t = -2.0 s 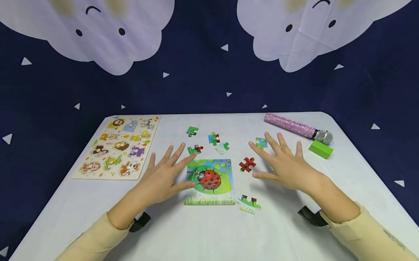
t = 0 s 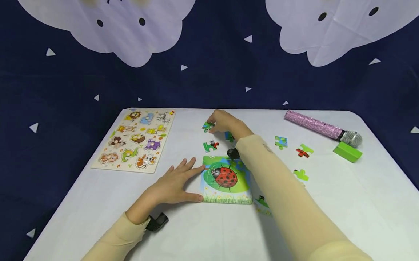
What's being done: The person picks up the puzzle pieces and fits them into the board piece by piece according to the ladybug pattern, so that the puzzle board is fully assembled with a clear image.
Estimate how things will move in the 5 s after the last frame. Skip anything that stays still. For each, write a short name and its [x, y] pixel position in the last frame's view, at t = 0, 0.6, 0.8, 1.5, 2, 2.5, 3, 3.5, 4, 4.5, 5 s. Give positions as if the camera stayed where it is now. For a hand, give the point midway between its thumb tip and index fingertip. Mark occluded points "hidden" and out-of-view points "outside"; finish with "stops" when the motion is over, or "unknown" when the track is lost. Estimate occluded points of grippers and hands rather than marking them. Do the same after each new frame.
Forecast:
green corner puzzle piece: [208, 127] [207, 128] [207, 128] [210, 131] [211, 144] [211, 161] stops
right hand: [209, 128] [208, 128] [208, 127] [212, 131] [213, 145] [217, 162] [215, 167] stops

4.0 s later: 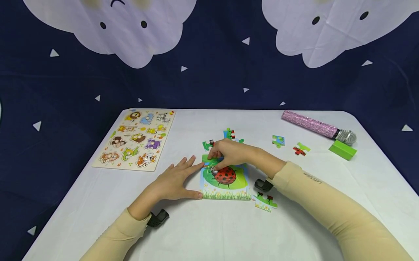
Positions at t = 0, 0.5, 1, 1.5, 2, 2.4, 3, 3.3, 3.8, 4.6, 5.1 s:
right hand: [212, 166] [212, 166] [212, 165] [214, 160] [229, 135] [232, 135] [231, 136] [232, 136] stops

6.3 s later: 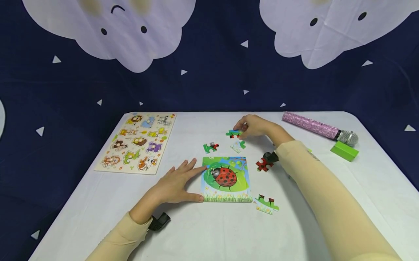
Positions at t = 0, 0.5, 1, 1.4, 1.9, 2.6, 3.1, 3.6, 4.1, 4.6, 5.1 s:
blue, green and red puzzle piece: [234, 133] [234, 134] [234, 134] [235, 135] [235, 140] [231, 155] [228, 162] stops
right hand: [238, 134] [238, 135] [238, 136] [239, 137] [240, 142] [235, 157] [230, 165] [228, 167] stops

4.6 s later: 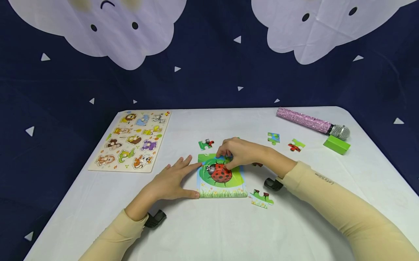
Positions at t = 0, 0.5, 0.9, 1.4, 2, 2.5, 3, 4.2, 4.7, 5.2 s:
blue and green corner puzzle piece: [274, 138] [274, 138] [274, 138] [274, 138] [274, 138] [274, 138] [274, 137] [274, 138] [269, 139] [263, 141]
right hand: [221, 164] [221, 165] [221, 165] [226, 157] [253, 139] [268, 138] [271, 139] [274, 140] [269, 141] [262, 142]

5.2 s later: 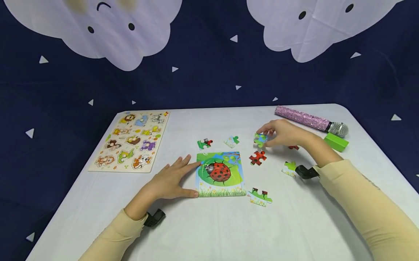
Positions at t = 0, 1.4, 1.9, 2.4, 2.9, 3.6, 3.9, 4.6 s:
blue and green corner puzzle piece: [261, 140] [241, 153] [233, 158] stops
right hand: [261, 141] [242, 155] [236, 160] [232, 162] stops

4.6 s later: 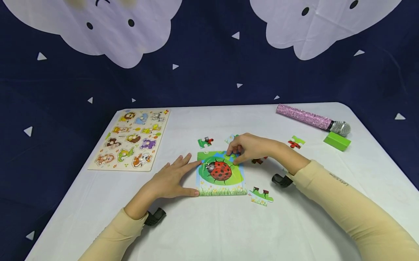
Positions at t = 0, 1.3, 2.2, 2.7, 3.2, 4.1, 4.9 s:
ladybug head puzzle piece: [206, 142] [205, 142] [206, 142] [205, 143] [205, 144] [206, 144] [217, 143]
right hand: [231, 160] [209, 145] [208, 144] [208, 144] [207, 145] [208, 145] [219, 145]

